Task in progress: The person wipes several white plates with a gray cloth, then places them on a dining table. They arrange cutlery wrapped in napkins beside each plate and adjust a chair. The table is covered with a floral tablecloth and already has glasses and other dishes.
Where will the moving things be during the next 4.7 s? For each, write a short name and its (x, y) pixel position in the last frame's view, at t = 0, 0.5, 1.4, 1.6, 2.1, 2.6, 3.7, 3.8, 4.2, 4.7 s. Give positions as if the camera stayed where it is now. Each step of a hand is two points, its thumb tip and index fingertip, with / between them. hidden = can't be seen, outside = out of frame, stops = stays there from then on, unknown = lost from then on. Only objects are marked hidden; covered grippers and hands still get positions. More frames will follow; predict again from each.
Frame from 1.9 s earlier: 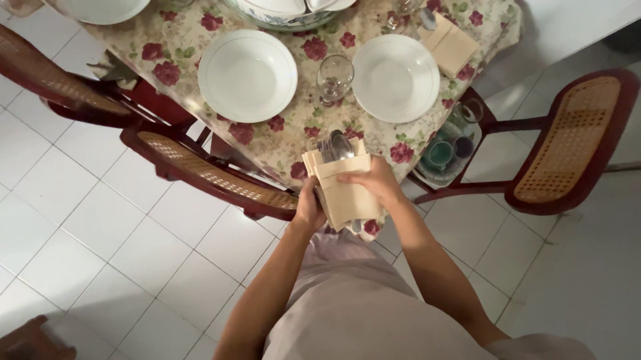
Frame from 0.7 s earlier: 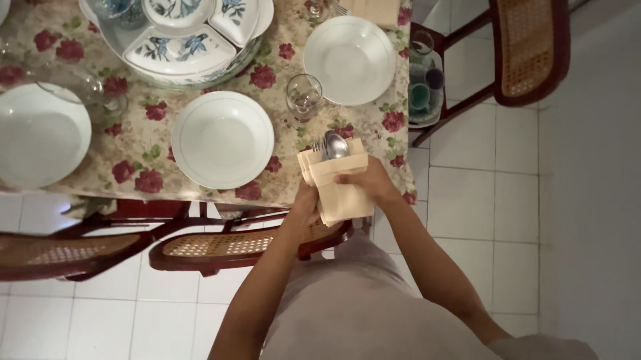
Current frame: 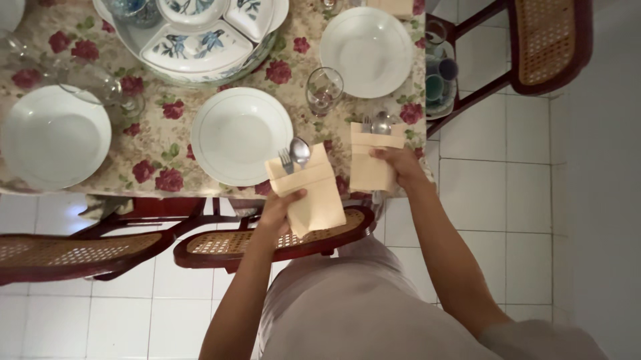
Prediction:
beige napkin with fork and spoon: (375, 155) (344, 155) (349, 159) (349, 158) (347, 158) (347, 158) (353, 156) (360, 158) (364, 128) (354, 123)
beige napkin with fork and spoon: (307, 190) (284, 191) (293, 187) (293, 186) (293, 188) (281, 181) (306, 181) (321, 180) (342, 166) (334, 165)
clear stemmed glass: (324, 92) (324, 92) (324, 92) (324, 92) (324, 92) (315, 78) (282, 61) stops
left hand: (305, 193)/(299, 179) (279, 194)/(274, 180) (287, 190)/(284, 175) (289, 189)/(285, 175) (288, 190)/(285, 176) (277, 185)/(273, 171) (301, 178)/(298, 167) (318, 175)/(314, 163) (336, 161)/(336, 153) (327, 161)/(313, 156)
right hand: (372, 154)/(374, 146) (339, 150)/(344, 143) (362, 121)/(363, 120) (368, 115)/(368, 114) (344, 121)/(351, 106) (302, 105)/(317, 74) (366, 145)/(380, 144) (365, 147)/(378, 148) (369, 150)/(370, 152) (355, 148)/(357, 145)

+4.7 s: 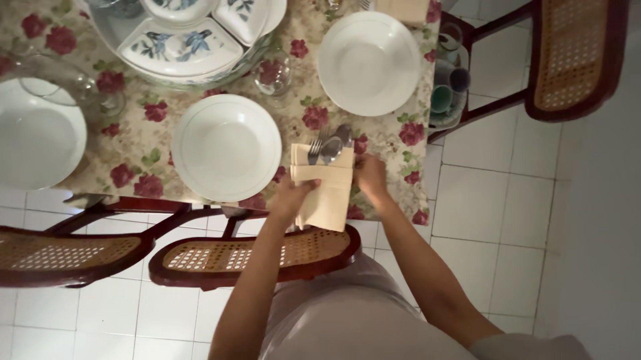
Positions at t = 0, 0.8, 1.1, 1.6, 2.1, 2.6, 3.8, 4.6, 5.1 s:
beige napkin with fork and spoon: (349, 142) (327, 175) stops
beige napkin with fork and spoon: (324, 186) (146, 226) (101, 228) (97, 208) (73, 182) (64, 185) (133, 152) (149, 160) (147, 159)
beige napkin with fork and spoon: hidden hidden hidden (64, 198) (57, 170) (57, 170) outside outside (5, 161)
left hand: (316, 182)/(302, 173) (144, 221)/(156, 205) (97, 225)/(113, 208) (51, 195)/(97, 184) (50, 165)/(88, 161) (56, 166)/(86, 164) outside outside outside/(7, 144)
right hand: (348, 167)/(350, 164) (137, 221)/(161, 204) (94, 221)/(123, 209) (77, 202)/(101, 186) (65, 176)/(91, 167) (47, 181)/(74, 175) (125, 149)/(150, 146) (168, 119)/(173, 114) (171, 116)/(176, 112)

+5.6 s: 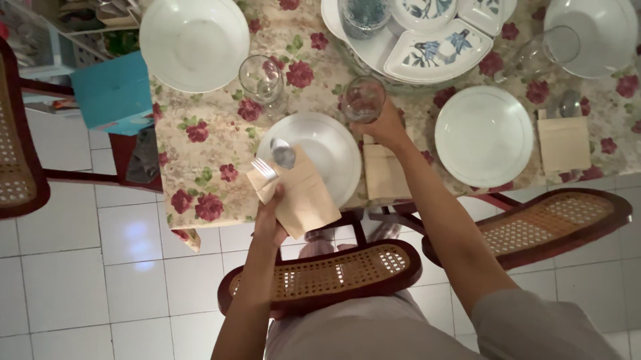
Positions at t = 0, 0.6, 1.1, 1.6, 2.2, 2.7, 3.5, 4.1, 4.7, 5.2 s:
beige napkin with fork and spoon: (297, 192) (288, 192) (295, 200) (290, 208) (271, 271) (139, 275) (185, 141) (190, 124) (196, 130) (192, 126)
clear stemmed glass: (363, 100) (353, 74) (345, 73) stops
left hand: (279, 187)/(285, 176) (267, 186)/(277, 175) (276, 192)/(282, 180) (274, 199)/(281, 186) (256, 258)/(265, 243) (128, 261)/(152, 238) (157, 124)/(186, 128) (171, 126)/(164, 114) (171, 155)/(182, 113) (173, 158)/(189, 114)
right hand: (350, 129)/(362, 87) (344, 105)/(358, 64) (388, 134)/(388, 132) (388, 120)/(388, 121) (286, 244)/(286, 234) (177, 250)/(183, 240) (211, 149)/(218, 155) (225, 142)/(236, 150) (261, 102)/(267, 98) (243, 111)/(248, 109)

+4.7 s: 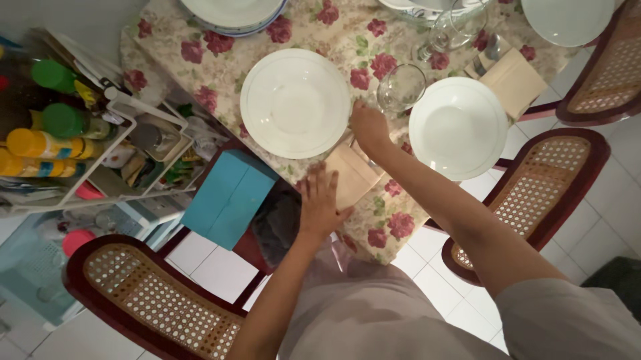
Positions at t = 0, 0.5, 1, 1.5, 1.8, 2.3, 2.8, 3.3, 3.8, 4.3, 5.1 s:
beige napkin with fork and spoon: (349, 175) (350, 173) (354, 171) (353, 172) (353, 171) (349, 171) (349, 171) (350, 173) (345, 170) (333, 167) (333, 167)
clear stemmed glass: (401, 90) (401, 90) (401, 90) (401, 90) (401, 90) (395, 82) (378, 65) stops
left hand: (351, 208)/(333, 170) (353, 209)/(340, 166) (353, 210)/(340, 164) (353, 210)/(347, 166) (340, 201)/(326, 175) (253, 124)/(254, 120) (249, 116)/(249, 112) (326, 174)/(322, 161) (329, 161)/(322, 153) (402, 154)/(395, 147) (478, 234)/(456, 213)
right hand: (359, 116)/(362, 108) (361, 133)/(365, 127) (373, 125)/(379, 126) (374, 135)/(370, 138) (389, 126)/(418, 108) (373, 100)/(406, 67) (355, 83)/(392, 48) (385, 177)/(385, 192) (379, 173)/(376, 176) (497, 159)/(493, 160) (568, 186)/(591, 191)

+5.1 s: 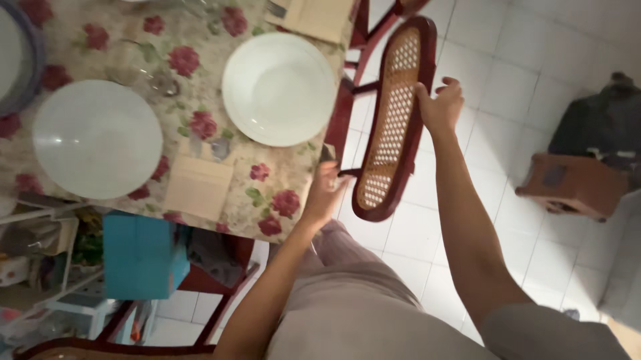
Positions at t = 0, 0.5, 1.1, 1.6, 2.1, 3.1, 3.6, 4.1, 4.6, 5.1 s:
red wooden chair with cane back: (395, 118) (402, 120) (416, 132) (411, 128) (413, 113) (410, 120) (426, 143) (454, 153) (489, 115) (613, 50)
gray-green cloth: (327, 155) (327, 155) (327, 155) (327, 162) (343, 90) (342, 131) (375, 182) (413, 115) (433, 43) (439, 53)
left hand: (349, 176)/(332, 163) (394, 219)/(384, 179) (387, 194)/(382, 182) (338, 174)/(338, 158) (351, 98)/(347, 85) (350, 142)/(346, 128) (360, 199)/(369, 189) (399, 113)/(408, 116) (436, 67)/(433, 43) (419, 62)/(414, 50)
right hand: (416, 84)/(441, 77) (415, 97)/(420, 108) (425, 115)/(439, 112) (421, 139)/(438, 124) (422, 138)/(436, 124) (420, 138)/(435, 121) (423, 138)/(435, 123) (429, 137)/(440, 124) (424, 137)/(439, 124) (486, 95)/(474, 91)

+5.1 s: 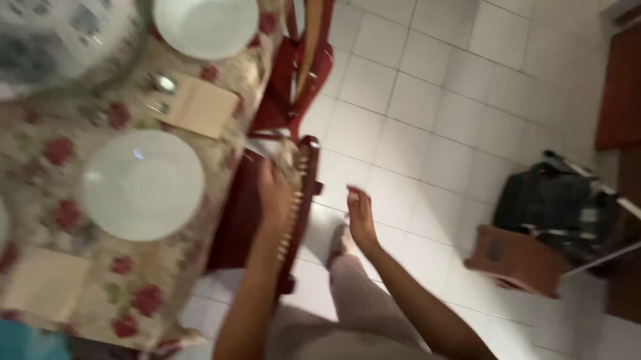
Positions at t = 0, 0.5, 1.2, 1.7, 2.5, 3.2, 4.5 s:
red wooden chair with cane back: (312, 45) (312, 45) (321, 3) (349, 28) (369, 10) (369, 1) (376, 16)
gray-green cloth: (286, 160) (303, 63) (320, 23) (342, 31) (316, 62) (327, 60) (304, 34)
left hand: (278, 164)/(277, 151) (296, 71)/(300, 52) (316, 28)/(322, 17) (341, 37)/(335, 22) (323, 91)/(323, 74) (329, 81)/(331, 69) (310, 56)/(306, 47)
right hand: (353, 195)/(351, 186) (378, 33)/(374, 33) outside/(329, 2) outside/(356, 6) outside outside outside

